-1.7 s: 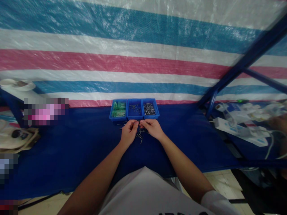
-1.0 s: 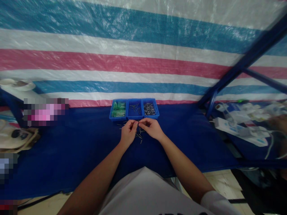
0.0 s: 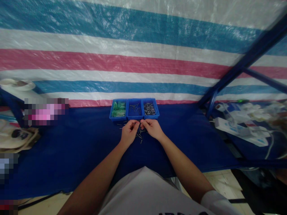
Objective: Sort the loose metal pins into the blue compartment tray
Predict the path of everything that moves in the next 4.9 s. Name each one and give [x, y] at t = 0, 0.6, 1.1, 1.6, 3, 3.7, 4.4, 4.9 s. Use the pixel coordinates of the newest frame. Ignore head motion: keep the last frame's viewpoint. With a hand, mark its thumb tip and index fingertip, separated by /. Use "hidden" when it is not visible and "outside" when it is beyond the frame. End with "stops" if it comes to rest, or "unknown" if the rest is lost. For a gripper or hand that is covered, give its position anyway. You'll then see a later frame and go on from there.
thin metal pin: [140, 122] [140, 123] [139, 122] [137, 124] [140, 123] [147, 112] hidden hidden
right hand: [141, 120]/[141, 128] [141, 119]/[143, 130] [140, 120]/[142, 128] [139, 123]/[139, 125] [141, 119]/[143, 128] [149, 112]/[146, 114] [141, 128]/[137, 126] [142, 126]/[138, 127]

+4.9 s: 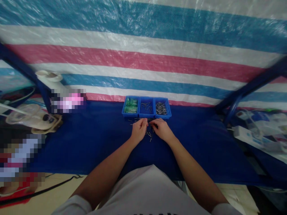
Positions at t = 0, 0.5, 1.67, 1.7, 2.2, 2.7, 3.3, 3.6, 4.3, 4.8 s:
left hand: [146, 118]/[147, 126] [146, 119]/[147, 126] [152, 123]/[152, 122] [152, 123]/[152, 122] [152, 123]/[151, 123] [153, 124]/[150, 126] [152, 124]/[153, 124] [152, 123]/[152, 122] [149, 121]/[149, 121] [148, 120]/[148, 122]
right hand: [153, 125]/[148, 125] [154, 124]/[149, 123] [153, 121]/[153, 117] [152, 121]/[153, 117] [151, 123]/[152, 119] [152, 122]/[153, 117] [152, 121]/[153, 117] [152, 121]/[152, 117] [151, 121]/[151, 120] [151, 122]/[151, 120]

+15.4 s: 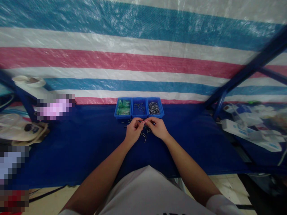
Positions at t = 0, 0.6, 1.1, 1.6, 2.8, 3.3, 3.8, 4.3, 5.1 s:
left hand: [143, 122]/[142, 122] [140, 120]/[142, 127] [138, 119]/[141, 127] [138, 119]/[140, 127] [141, 121]/[141, 120] [143, 122]/[143, 121] [141, 121]/[142, 122] [142, 121]/[142, 120] [143, 122]/[143, 123]
right hand: [145, 121]/[144, 123] [145, 120]/[145, 125] [150, 113]/[145, 112] [146, 125]/[144, 123] [146, 122]/[144, 123] [145, 120]/[146, 120] [144, 121]/[144, 120] [145, 120]/[144, 119] [145, 121]/[145, 125]

